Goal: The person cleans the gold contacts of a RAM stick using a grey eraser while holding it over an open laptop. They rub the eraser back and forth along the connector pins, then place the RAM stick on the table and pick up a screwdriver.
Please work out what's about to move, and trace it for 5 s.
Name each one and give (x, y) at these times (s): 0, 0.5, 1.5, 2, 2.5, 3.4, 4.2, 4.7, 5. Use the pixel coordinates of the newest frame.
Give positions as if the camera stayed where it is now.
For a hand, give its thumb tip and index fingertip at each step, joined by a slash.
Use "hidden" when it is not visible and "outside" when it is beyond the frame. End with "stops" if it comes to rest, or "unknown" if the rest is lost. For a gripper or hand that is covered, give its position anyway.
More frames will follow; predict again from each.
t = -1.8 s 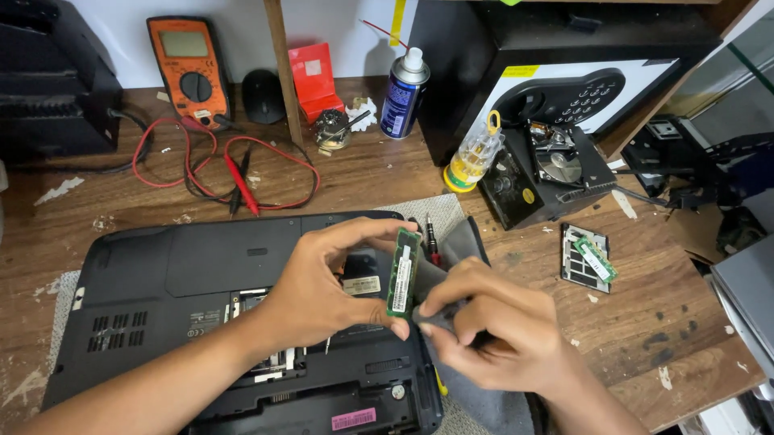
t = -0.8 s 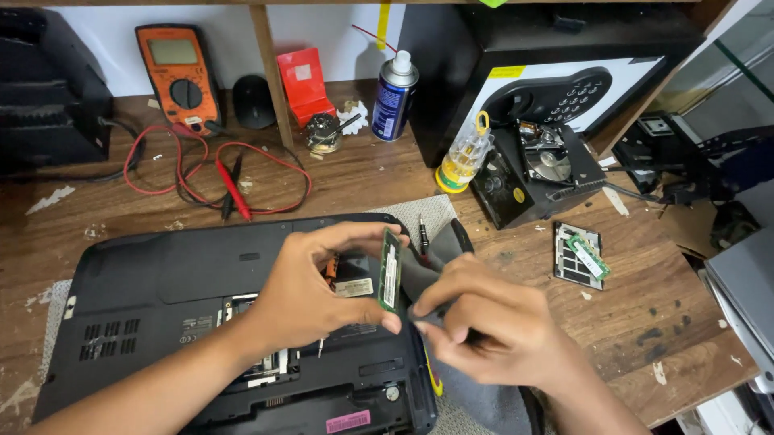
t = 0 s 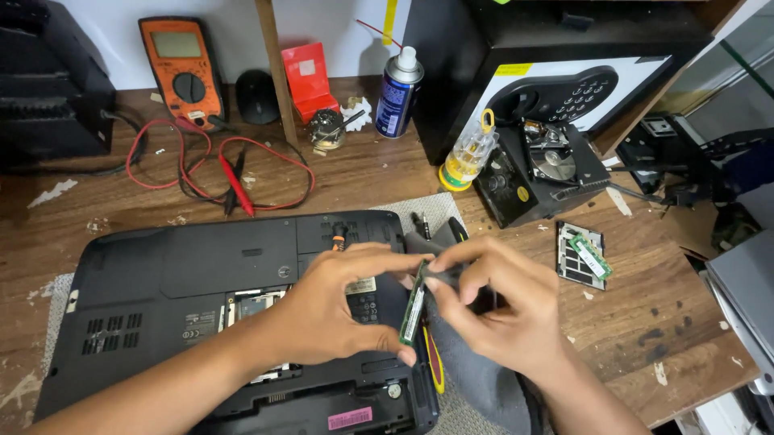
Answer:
green RAM stick with white label: (414, 304) (417, 310) (417, 310) (413, 292) (414, 298) (415, 296) (413, 297) (414, 292) (409, 286)
left hand: (413, 360)/(432, 262) (414, 366)/(434, 269) (412, 368)/(435, 264) (410, 348)/(426, 247) (410, 356)/(427, 250) (411, 351)/(425, 250) (410, 353)/(428, 257) (411, 348)/(422, 250) (409, 341)/(419, 243)
right hand: (432, 283)/(464, 304) (438, 275)/(471, 299) (441, 282)/(477, 302) (442, 283)/(465, 294) (439, 289)/(469, 310) (433, 293)/(463, 313) (436, 270)/(464, 294) (439, 262)/(475, 291) (426, 286)/(456, 306)

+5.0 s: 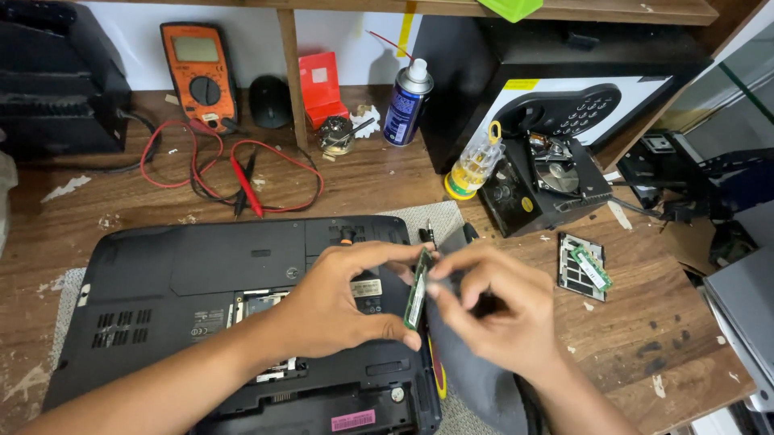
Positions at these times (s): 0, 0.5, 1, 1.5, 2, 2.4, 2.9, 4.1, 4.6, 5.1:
green RAM stick with white label: (417, 291) (420, 299) (416, 292) (421, 298) (419, 300) (413, 305) (419, 312) (408, 287) (419, 308) (417, 281)
grey cloth: (476, 353) (478, 356) (477, 355) (475, 346) (478, 346) (476, 355) (482, 340) (480, 361) (480, 335) (465, 342)
left hand: (416, 345)/(427, 249) (421, 355)/(431, 260) (420, 346)/(431, 256) (417, 355)/(430, 257) (416, 355)/(434, 263) (413, 357)/(429, 266) (416, 366)/(435, 274) (415, 329)/(419, 255) (419, 359)/(438, 266) (402, 313)/(434, 241)
right hand: (434, 291)/(463, 312) (434, 293)/(464, 317) (434, 293)/(465, 315) (443, 270)/(472, 297) (449, 274)/(486, 300) (437, 309)/(473, 332) (454, 266)/(485, 293) (440, 323)/(476, 337) (453, 247)/(480, 267) (430, 283)/(434, 280)

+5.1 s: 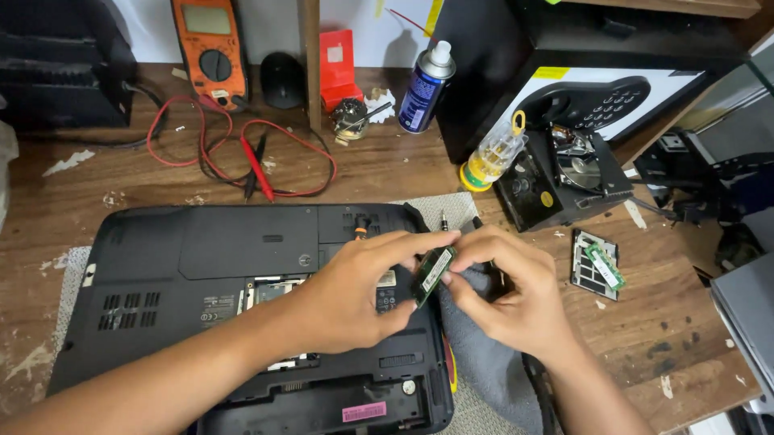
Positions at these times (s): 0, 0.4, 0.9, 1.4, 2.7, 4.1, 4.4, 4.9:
grey cloth: (481, 338) (482, 339) (487, 339) (493, 346) (494, 342) (491, 338) (491, 339) (500, 339)
left hand: (416, 306)/(454, 233) (438, 310)/(449, 231) (422, 286)/(449, 225) (423, 285)/(446, 253) (424, 295)/(450, 262) (429, 299)/(443, 258) (429, 297)/(445, 259) (429, 300)/(446, 263)
right hand: (446, 276)/(452, 274) (445, 279)/(445, 269) (465, 279)/(488, 292) (458, 309)/(489, 320) (465, 278)/(493, 299) (467, 279)/(481, 271) (469, 282)/(489, 282) (480, 285)/(502, 290)

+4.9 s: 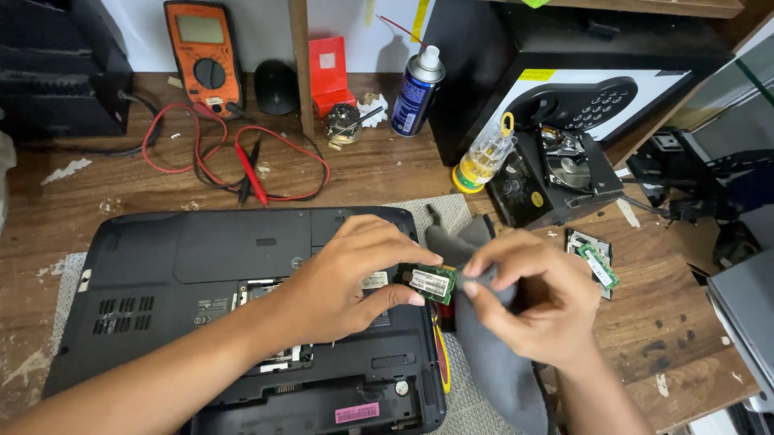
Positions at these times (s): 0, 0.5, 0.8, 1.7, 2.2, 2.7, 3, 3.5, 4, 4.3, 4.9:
green RAM stick with white label: (428, 283) (427, 271) (422, 261) (428, 286) (426, 299) (422, 297) (426, 313) (425, 292) (423, 282) (425, 279) (427, 286)
left hand: (420, 300)/(438, 264) (421, 292)/(435, 254) (420, 282)/(431, 242) (432, 321)/(453, 241) (428, 349)/(451, 258) (423, 355)/(443, 262) (428, 366)/(452, 275) (430, 350)/(445, 251) (428, 335)/(433, 239) (424, 328)/(434, 236) (427, 339)/(440, 243)
right hand: (471, 285)/(493, 290) (469, 282)/(496, 292) (467, 297)/(487, 309) (456, 277)/(477, 287) (455, 286)/(476, 297) (431, 339)/(448, 345) (448, 286)/(469, 299) (448, 274)/(462, 280) (443, 286)/(461, 273) (448, 287)/(464, 277) (443, 294)/(463, 284)

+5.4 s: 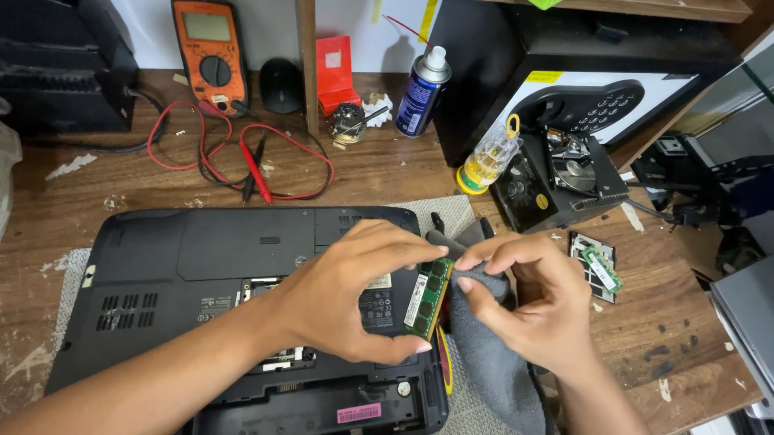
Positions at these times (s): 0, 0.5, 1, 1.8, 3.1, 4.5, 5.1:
green RAM stick with white label: (428, 298) (426, 304) (422, 306) (424, 296) (420, 284) (425, 300) (421, 271)
left hand: (423, 347)/(443, 253) (422, 348)/(441, 260) (421, 352)/(441, 263) (427, 343)/(437, 255) (434, 333)/(422, 245) (439, 357)/(429, 262) (438, 320)/(417, 235)
right hand: (463, 283)/(492, 273) (463, 288)/(498, 284) (459, 286)/(489, 290) (458, 289)/(492, 298) (450, 298)/(484, 306) (450, 299)/(501, 314) (450, 309)/(503, 322)

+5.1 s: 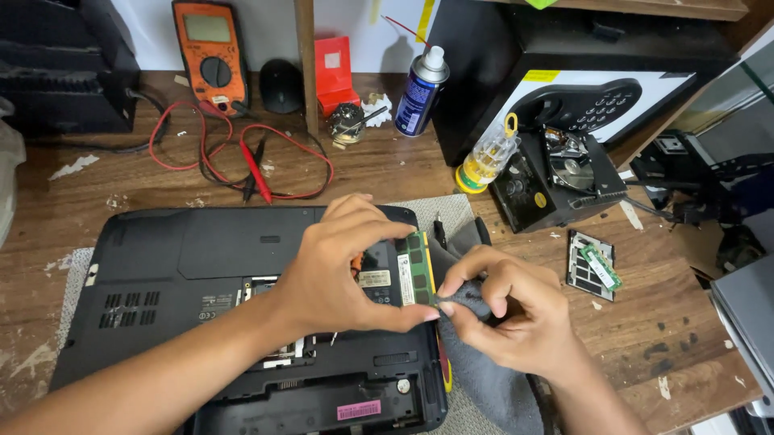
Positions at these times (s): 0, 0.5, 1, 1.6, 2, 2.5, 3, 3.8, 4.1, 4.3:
green RAM stick with white label: (417, 269) (417, 271) (417, 278) (420, 288) (420, 279) (424, 294) (427, 310) (426, 320) (423, 307) (425, 311)
left hand: (434, 317)/(413, 233) (432, 320)/(414, 232) (430, 329)/(418, 238) (431, 341)/(424, 249) (434, 328)/(420, 241) (437, 349)/(429, 253) (436, 370)/(433, 266) (431, 374)/(435, 275) (433, 361)/(432, 265) (432, 364)/(434, 268)
right hand: (446, 306)/(498, 319) (447, 307)/(510, 319) (447, 315)/(507, 326) (446, 309)/(510, 323) (448, 316)/(509, 329) (451, 304)/(515, 323) (462, 289)/(520, 315) (457, 273)/(510, 299) (454, 290)/(512, 309) (464, 270)/(522, 297)

